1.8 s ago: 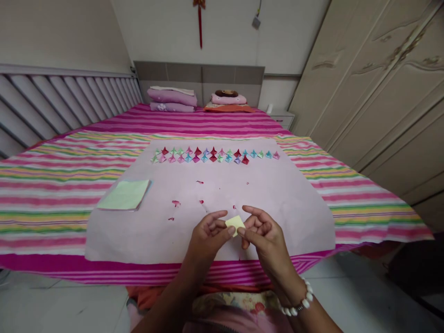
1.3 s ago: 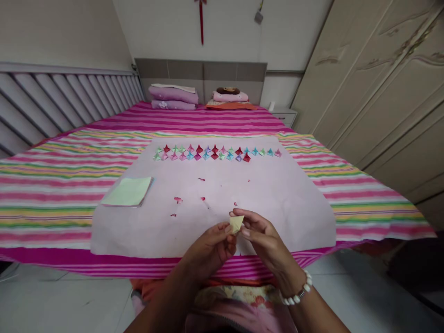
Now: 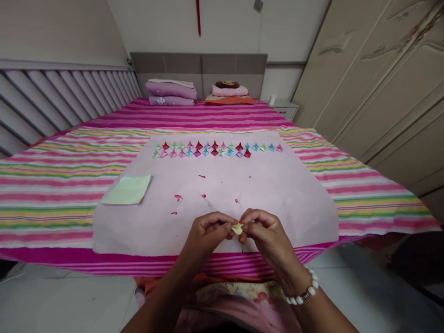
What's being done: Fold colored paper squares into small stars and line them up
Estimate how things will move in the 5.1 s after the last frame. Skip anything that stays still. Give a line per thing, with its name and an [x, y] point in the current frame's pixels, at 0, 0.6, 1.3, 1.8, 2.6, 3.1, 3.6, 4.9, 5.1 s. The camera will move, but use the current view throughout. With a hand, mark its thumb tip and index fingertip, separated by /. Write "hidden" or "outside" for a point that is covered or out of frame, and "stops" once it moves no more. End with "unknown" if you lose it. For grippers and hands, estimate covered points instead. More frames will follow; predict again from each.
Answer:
yellow paper star: [237, 228] [238, 223] [234, 222] [235, 212] [233, 219] [232, 217] [231, 215] [219, 188] [218, 186]
left hand: [235, 224]/[237, 225] [240, 227]/[235, 219] [233, 215]/[229, 225] [228, 213]/[227, 210] [230, 216]/[232, 219] [229, 220]/[231, 221] [226, 213]/[222, 214] [218, 183]/[218, 186] [218, 182]/[218, 184]
right hand: [241, 225]/[243, 223] [239, 222]/[240, 212] [237, 216]/[239, 220] [240, 208]/[241, 209] [237, 215]/[235, 216] [235, 217]/[231, 219] [238, 212]/[236, 215] [223, 185]/[223, 188] [220, 182]/[221, 185]

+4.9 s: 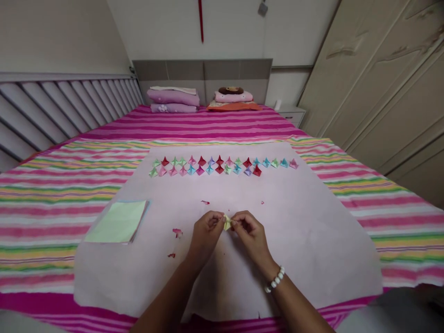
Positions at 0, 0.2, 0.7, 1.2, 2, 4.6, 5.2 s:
yellow paper star: [227, 223] [225, 220] [224, 213] [223, 212] [226, 212] [266, 173] [266, 173]
left hand: [226, 217]/[225, 219] [225, 214]/[225, 215] [221, 211]/[221, 206] [216, 216]/[222, 215] [221, 213]/[225, 214] [196, 302]/[201, 287] [145, 226]/[131, 216]
right hand: [233, 220]/[232, 223] [229, 216]/[230, 219] [228, 211]/[229, 211] [228, 213]/[227, 210] [231, 214]/[224, 213] [217, 223]/[214, 221] [215, 227]/[215, 222]

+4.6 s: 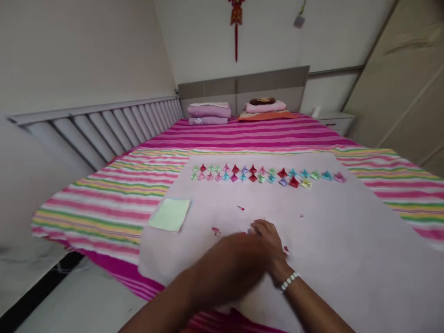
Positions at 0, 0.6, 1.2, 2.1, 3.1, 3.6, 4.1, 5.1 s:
light green paper square: [170, 215] [170, 215] [170, 215] [172, 212] [160, 202] [217, 223] [269, 226] [261, 245]
left hand: [233, 300]/[237, 287] [188, 221]/[177, 212] [178, 216]/[177, 217] [184, 225]/[177, 215] [156, 208]/[152, 211] [205, 218]/[204, 221] [235, 241]/[226, 216] [243, 249]/[243, 251]
right hand: [253, 229]/[249, 227] [250, 232]/[249, 228] [251, 232]/[250, 228] [251, 232]/[249, 228] [250, 231]/[249, 229] [255, 226]/[254, 212] [291, 245]/[291, 244] [295, 259]/[300, 241]

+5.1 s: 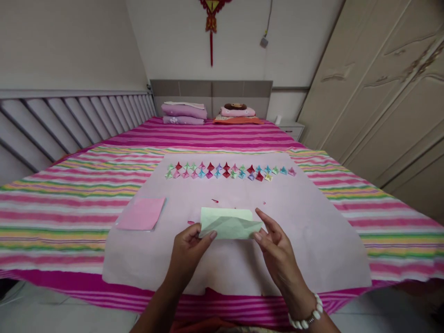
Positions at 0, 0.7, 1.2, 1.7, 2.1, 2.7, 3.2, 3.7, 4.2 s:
light green paper square: [229, 224] [227, 233] [224, 233] [221, 231] [222, 232] [235, 243] [236, 236] [236, 242] [235, 248]
left hand: [215, 231]/[215, 234] [230, 230]/[233, 227] [224, 228]/[227, 225] [231, 239]/[230, 243] [232, 244]/[229, 252] [236, 251]/[230, 244] [227, 245]/[229, 229] [229, 247]/[228, 231] [229, 242]/[227, 244]
right hand: [255, 232]/[259, 219] [246, 230]/[246, 226] [248, 252]/[239, 240] [241, 250]/[239, 249] [239, 244]/[243, 231] [239, 236]/[240, 214] [245, 234]/[246, 217] [243, 240]/[240, 229] [241, 240]/[239, 219]

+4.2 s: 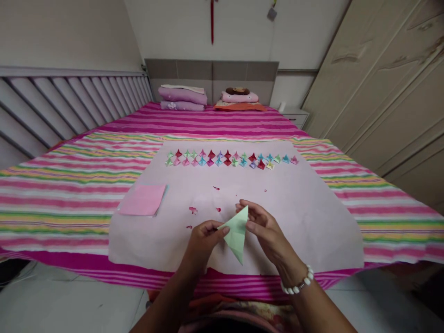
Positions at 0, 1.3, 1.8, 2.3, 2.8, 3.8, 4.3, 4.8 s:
left hand: [230, 227]/[229, 229] [230, 227]/[226, 238] [232, 232]/[229, 241] [234, 229]/[232, 231] [235, 232]/[229, 212] [235, 232]/[231, 233] [231, 231]/[228, 210] [235, 231]/[235, 220]
right hand: [243, 224]/[241, 205] [245, 215]/[243, 229] [242, 221]/[243, 228] [235, 229]/[235, 227] [236, 227]/[231, 228] [248, 230]/[241, 223] [247, 233]/[240, 226] [252, 228]/[240, 227]

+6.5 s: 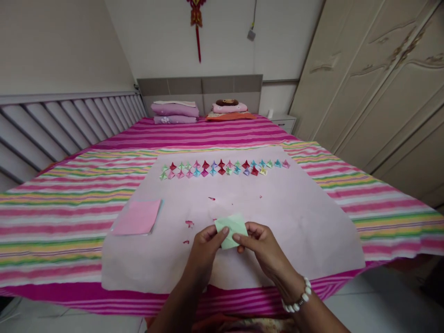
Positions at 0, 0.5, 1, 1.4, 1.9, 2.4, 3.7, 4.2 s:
light green paper square: [232, 231] [230, 232] [232, 235] [233, 235] [232, 235] [235, 240] [228, 236] [229, 235]
left hand: [230, 228]/[234, 229] [230, 226]/[236, 223] [232, 230]/[237, 226] [229, 232]/[229, 245] [227, 232]/[227, 246] [236, 245]/[238, 240] [234, 246]/[232, 241] [224, 237]/[232, 233]
right hand: [233, 235]/[236, 237] [250, 225]/[243, 217] [245, 243]/[239, 235] [245, 242]/[239, 236] [245, 241]/[240, 240] [242, 237]/[241, 213] [240, 244]/[227, 244] [242, 252]/[229, 246]

